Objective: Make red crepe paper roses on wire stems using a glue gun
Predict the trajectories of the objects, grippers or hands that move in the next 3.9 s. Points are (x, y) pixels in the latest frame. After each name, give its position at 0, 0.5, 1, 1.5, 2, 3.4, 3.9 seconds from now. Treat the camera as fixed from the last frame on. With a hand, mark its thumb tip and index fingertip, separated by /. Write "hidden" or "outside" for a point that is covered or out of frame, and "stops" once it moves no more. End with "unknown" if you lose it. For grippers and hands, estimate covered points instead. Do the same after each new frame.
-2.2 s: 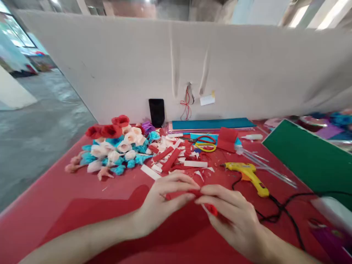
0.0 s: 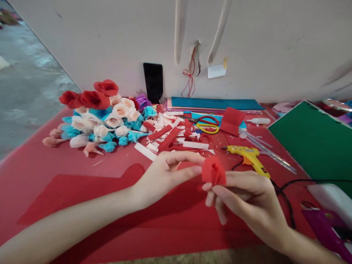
red crepe paper rose on a wire stem: (213, 172) (213, 175) (213, 174) (213, 174) (212, 175) (207, 180) (206, 179)
left hand: (203, 167)/(212, 165) (209, 185)/(214, 184) (209, 183)/(211, 185) (206, 185)/(208, 189) (207, 186)/(206, 186) (208, 190)/(202, 184) (207, 189)/(203, 185)

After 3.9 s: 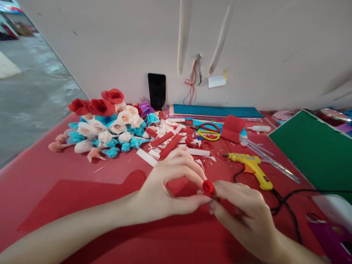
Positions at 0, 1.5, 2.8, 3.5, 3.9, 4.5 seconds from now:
red crepe paper rose on a wire stem: (208, 188) (206, 210) (212, 205) (211, 204) (201, 186) (202, 183)
yellow hot glue gun: (251, 163) (251, 163) (251, 163) (251, 163) (253, 166) (271, 158)
left hand: (210, 199)/(205, 194) (205, 212)/(212, 207) (205, 205)/(207, 213) (203, 202)/(205, 204) (197, 184)/(199, 186) (193, 182)/(199, 188)
right hand: (210, 197)/(210, 207) (218, 210)/(222, 217) (220, 212)/(211, 209) (218, 201)/(212, 199) (248, 162)/(246, 158) (262, 173)/(264, 165)

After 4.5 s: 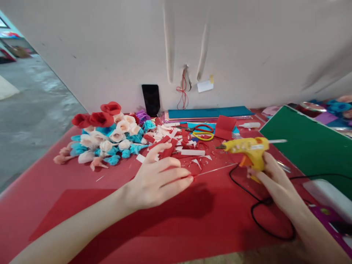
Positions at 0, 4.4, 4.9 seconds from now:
red crepe paper rose on a wire stem: (194, 176) (198, 186) (199, 185)
left hand: (186, 176)/(191, 180) (190, 186)/(195, 190) (190, 184)/(195, 189)

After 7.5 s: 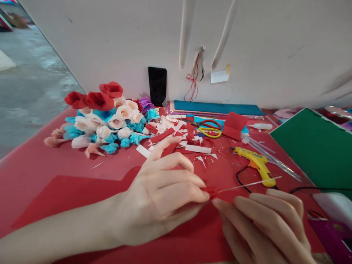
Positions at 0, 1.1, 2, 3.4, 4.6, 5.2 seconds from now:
red crepe paper rose on a wire stem: (210, 193) (210, 191) (213, 196) (213, 189) (210, 179) (205, 174)
left hand: (203, 197)/(204, 204) (196, 192)/(203, 201) (203, 199)/(207, 206) (203, 187)/(216, 170) (210, 190)/(214, 187) (209, 185)/(207, 181)

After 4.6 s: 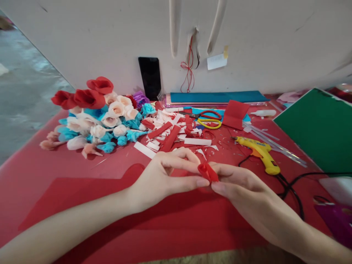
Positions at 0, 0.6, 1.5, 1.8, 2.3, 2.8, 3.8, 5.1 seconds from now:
red crepe paper rose on a wire stem: (208, 173) (202, 167) (200, 174) (199, 177) (201, 180) (200, 180) (199, 173) (203, 178)
left hand: (208, 184)/(212, 181) (206, 179)/(204, 175) (208, 186)/(205, 178) (207, 185)/(204, 179) (206, 185)/(209, 182) (206, 187)/(207, 183) (203, 177)/(201, 176) (207, 182)/(206, 181)
right hand: (212, 183)/(204, 182) (205, 184)/(200, 196) (207, 183)/(204, 191) (212, 184)/(210, 193) (213, 185)/(211, 195) (215, 184)/(208, 192) (231, 153)/(236, 166) (261, 147)/(259, 152)

